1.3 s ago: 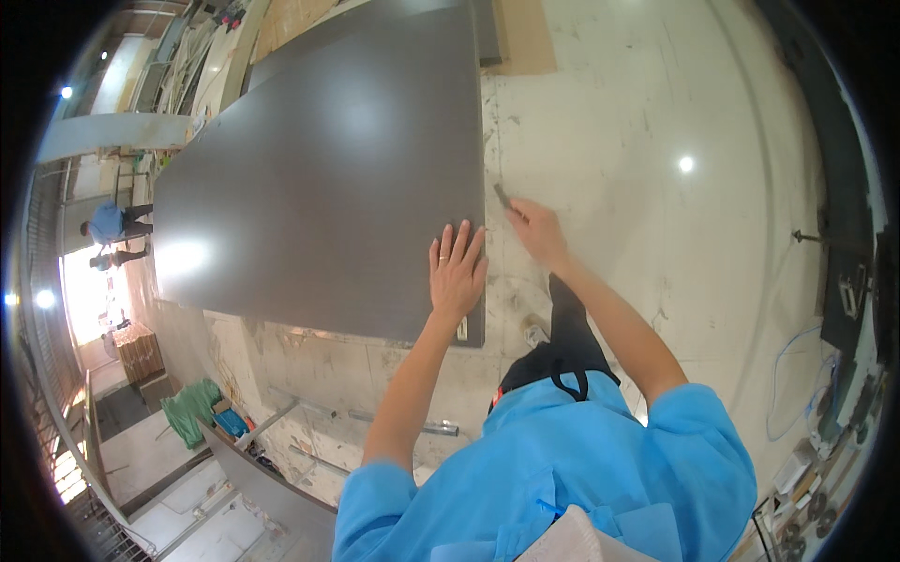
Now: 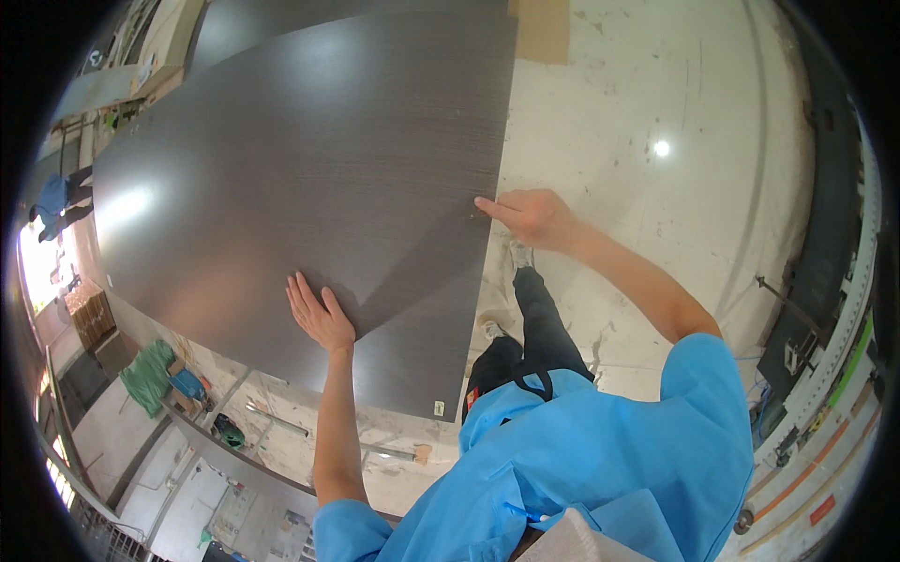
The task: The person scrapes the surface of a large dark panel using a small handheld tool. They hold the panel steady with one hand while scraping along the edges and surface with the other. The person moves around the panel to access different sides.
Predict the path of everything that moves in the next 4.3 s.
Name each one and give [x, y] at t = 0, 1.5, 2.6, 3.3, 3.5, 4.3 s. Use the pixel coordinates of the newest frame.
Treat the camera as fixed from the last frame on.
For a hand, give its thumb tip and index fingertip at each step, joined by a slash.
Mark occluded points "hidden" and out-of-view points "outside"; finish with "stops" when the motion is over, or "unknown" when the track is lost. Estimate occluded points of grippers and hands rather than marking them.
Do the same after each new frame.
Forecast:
small metal scraper blade: [487, 207] [495, 204] [491, 219] [479, 301] [483, 236] [488, 412]
left hand: [325, 288]/[297, 274] [327, 277]/[300, 263] [327, 271]/[298, 257] [334, 330]/[312, 313] [335, 330]/[312, 313] [445, 375]/[442, 354]
right hand: [501, 197]/[477, 189] [499, 213]/[493, 203] [495, 233]/[485, 214] [485, 314]/[473, 304] [491, 255]/[484, 239] [486, 417]/[486, 412]

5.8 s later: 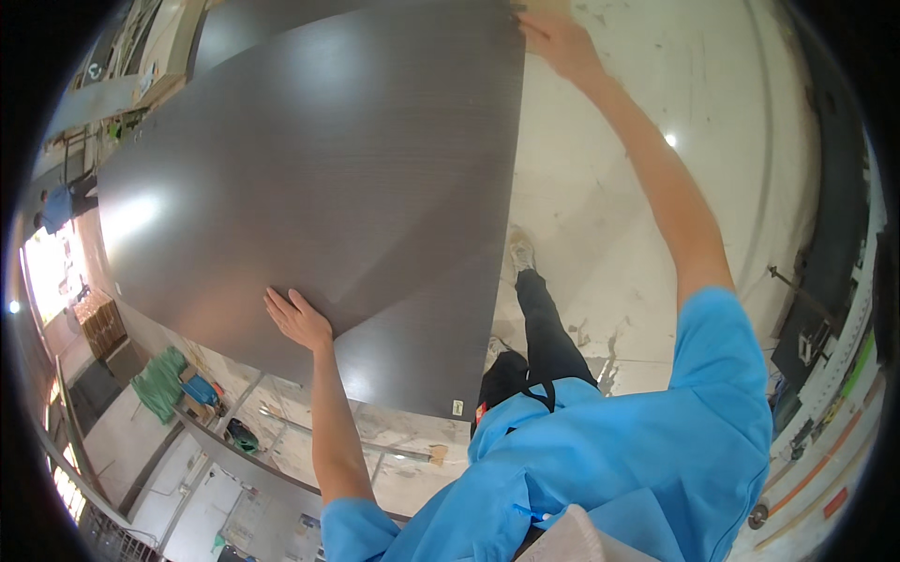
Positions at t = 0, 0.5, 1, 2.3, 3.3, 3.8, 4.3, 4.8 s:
small metal scraper blade: [519, 13] [526, 57] [537, 28] [482, 322] [491, 319] [490, 343] [531, 2] [519, 153]
left hand: [293, 294]/[269, 291] [292, 291]/[268, 289] [292, 289]/[268, 288] [356, 327]/[329, 310] [357, 321]/[329, 303] [357, 321]/[330, 305] [355, 337]/[329, 320] [356, 339]/[329, 321]
right hand: [522, 27]/[519, 15] [526, 73]/[519, 62] [530, 15]/[528, 10] [493, 332]/[480, 323] [498, 329]/[486, 318] [496, 353]/[490, 345] [524, 14]/[534, 10] [531, 43]/[531, 36]

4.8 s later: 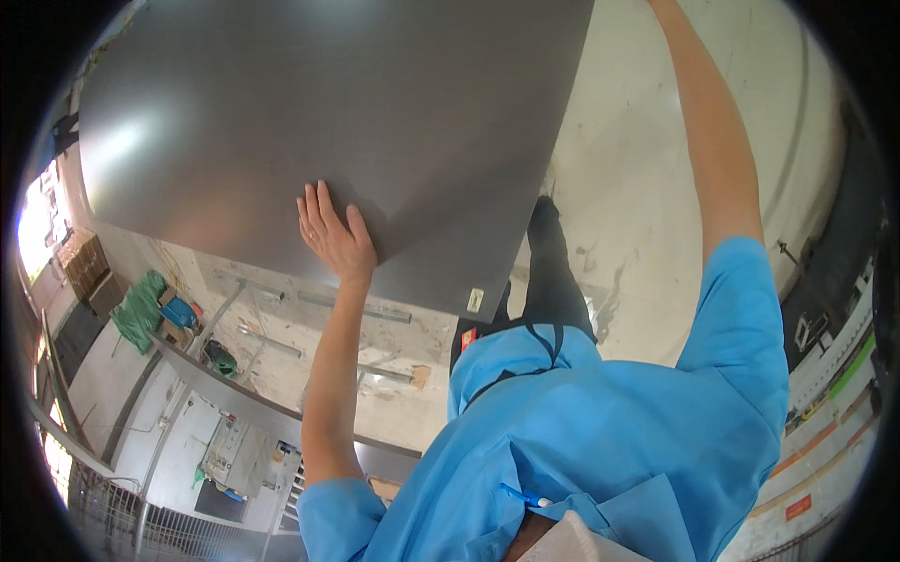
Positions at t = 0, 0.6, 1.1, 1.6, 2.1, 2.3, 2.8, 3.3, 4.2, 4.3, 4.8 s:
small metal scraper blade: [588, 10] [526, 218] [507, 312] [541, 290] [499, 314] [486, 311] [493, 297] [497, 278] [486, 300] [491, 304] [498, 272]
left hand: [352, 207]/[320, 185] [358, 176]/[325, 154] [374, 174]/[345, 145] [481, 284]/[504, 257] [491, 281]/[503, 272] [488, 286]/[507, 278] [476, 294]/[474, 290] [484, 276]/[492, 270] [464, 305]/[475, 294] [471, 310]/[482, 300] [483, 275]/[490, 268]
right hand: outside [528, 228]/[523, 210] [502, 318]/[506, 313] [538, 298]/[536, 289] [490, 314]/[485, 311] [479, 312]/[475, 310] [502, 299]/[500, 298] [513, 276]/[512, 281] [514, 310]/[515, 310] [511, 312]/[512, 312] [508, 269]/[509, 273]

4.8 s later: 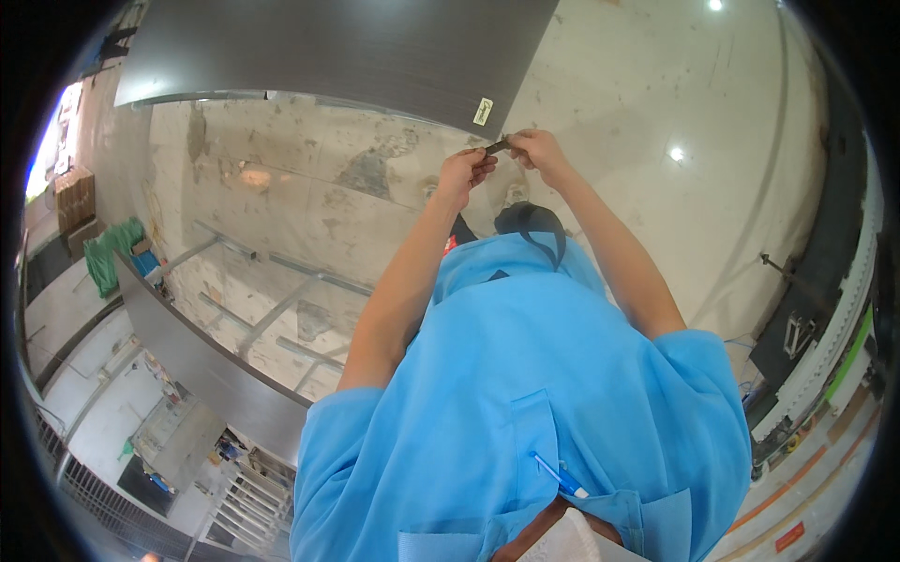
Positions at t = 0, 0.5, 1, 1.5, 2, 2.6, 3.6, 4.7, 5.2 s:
small metal scraper blade: [496, 146] [497, 142] [582, 126] [552, 196] [514, 115] [503, 104] [498, 103] [407, 74] [304, 64]
left hand: [481, 148]/[488, 150] [480, 139]/[486, 138] [510, 120]/[515, 93] [500, 108]/[528, 92] [421, 91]/[453, 91] [501, 87]/[509, 88] [500, 87]/[501, 85] [405, 60]/[407, 59] [301, 52]/[303, 53]
right hand: [508, 136]/[508, 147] [511, 127]/[509, 138] [604, 139]/[596, 133] [547, 213]/[549, 205] [498, 125]/[498, 120] [503, 117]/[511, 117] [497, 117]/[505, 118] [404, 94]/[411, 86] [298, 83]/[306, 76]

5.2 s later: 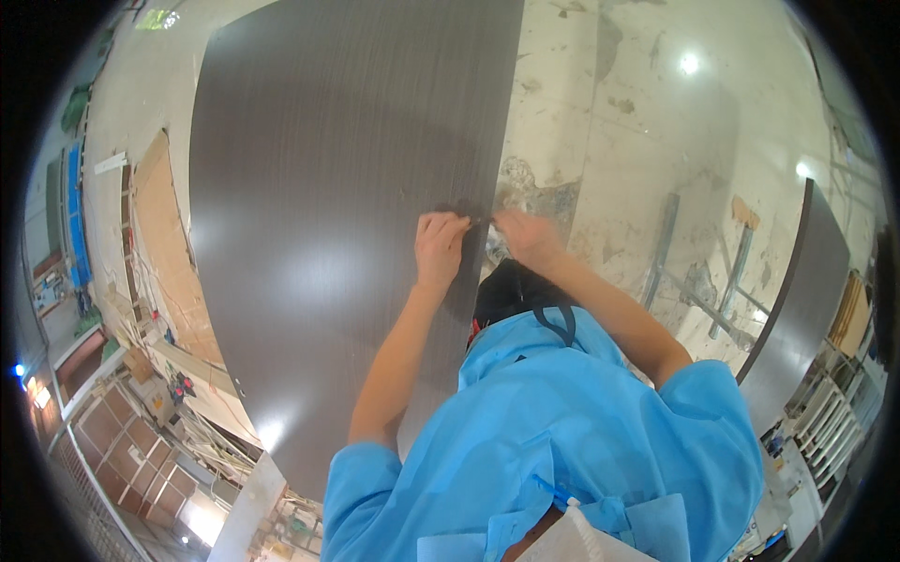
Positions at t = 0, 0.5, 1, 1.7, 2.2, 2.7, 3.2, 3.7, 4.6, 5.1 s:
small metal scraper blade: [481, 219] [503, 104] [476, 261] [458, 366] [477, 248] [455, 370] [444, 430] [461, 346] [440, 453] [438, 463]
left hand: [464, 225]/[466, 219] [485, 108]/[485, 106] [461, 268]/[459, 264] [441, 367]/[441, 367] [461, 258]/[457, 254] [443, 375]/[441, 373] [433, 435]/[432, 434] [446, 361]/[444, 356] [430, 456]/[429, 456] [426, 469]/[426, 468]
right hand: [506, 225]/[498, 214] [524, 108]/[518, 99] [497, 261]/[490, 254] [476, 362]/[470, 356] [492, 245]/[489, 236] [470, 369]/[467, 364] [461, 432]/[454, 427] [479, 343]/[476, 334] [454, 452]/[449, 450] [451, 464]/[447, 460]

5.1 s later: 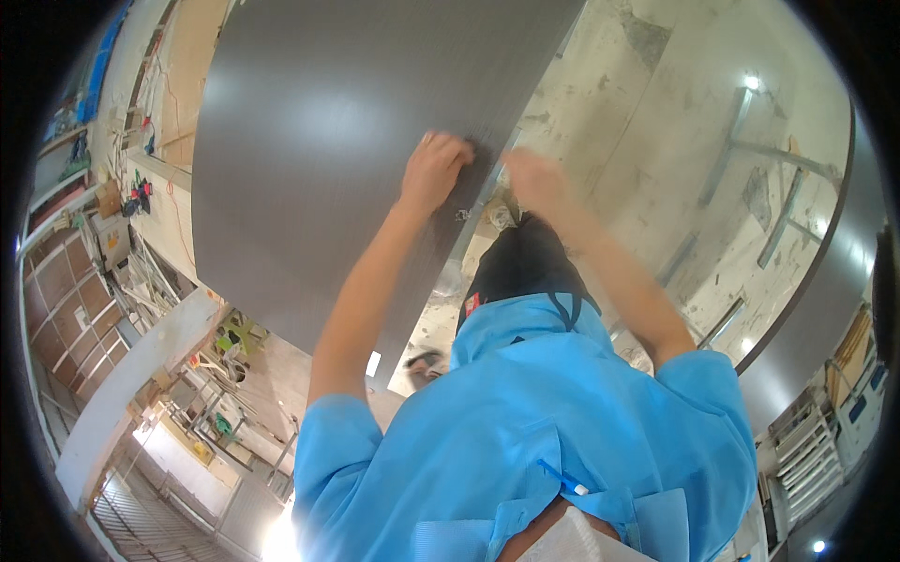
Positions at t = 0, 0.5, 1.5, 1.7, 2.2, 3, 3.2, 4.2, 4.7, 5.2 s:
small metal scraper blade: [489, 156] [487, 166] [436, 263] [438, 267] [406, 338] [398, 381] [422, 367] [610, 310] [631, 179] [710, 35]
left hand: [463, 159]/[464, 158] [469, 160]/[467, 158] [414, 275]/[414, 273] [420, 269]/[418, 266] [391, 339]/[391, 339] [378, 385]/[378, 382] [386, 373]/[385, 365] [454, 217]/[460, 189] [527, 77]/[536, 48] outside
right hand: [512, 171]/[506, 162] [512, 177]/[505, 166] [452, 278]/[450, 273] [457, 274]/[454, 266] [425, 342]/[419, 336] [410, 388]/[410, 382] [426, 376]/[429, 368] [606, 313]/[609, 312] [628, 184]/[628, 183] [705, 34]/[707, 44]

